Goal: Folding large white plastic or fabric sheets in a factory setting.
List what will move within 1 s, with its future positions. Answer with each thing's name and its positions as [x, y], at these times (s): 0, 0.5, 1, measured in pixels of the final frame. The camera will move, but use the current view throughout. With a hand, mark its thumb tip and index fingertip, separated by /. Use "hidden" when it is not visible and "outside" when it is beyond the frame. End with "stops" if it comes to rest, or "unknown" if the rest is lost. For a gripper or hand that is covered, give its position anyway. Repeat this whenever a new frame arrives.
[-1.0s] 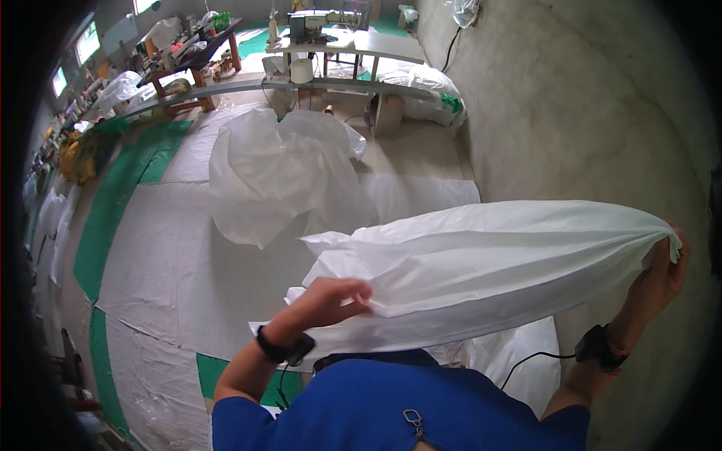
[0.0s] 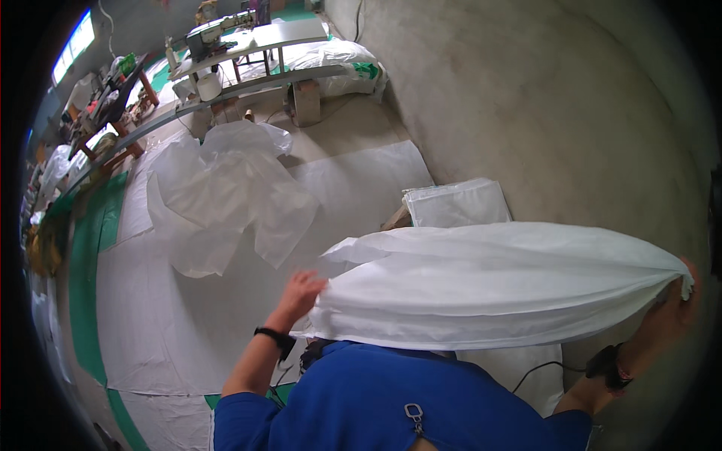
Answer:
large white woven sheet: [496, 284] [466, 291] hidden
left hand: [317, 288]/[322, 287] [300, 270]/[303, 266] [271, 262]/[270, 255]
right hand: [684, 277]/[689, 262] [694, 265]/[699, 262] unknown

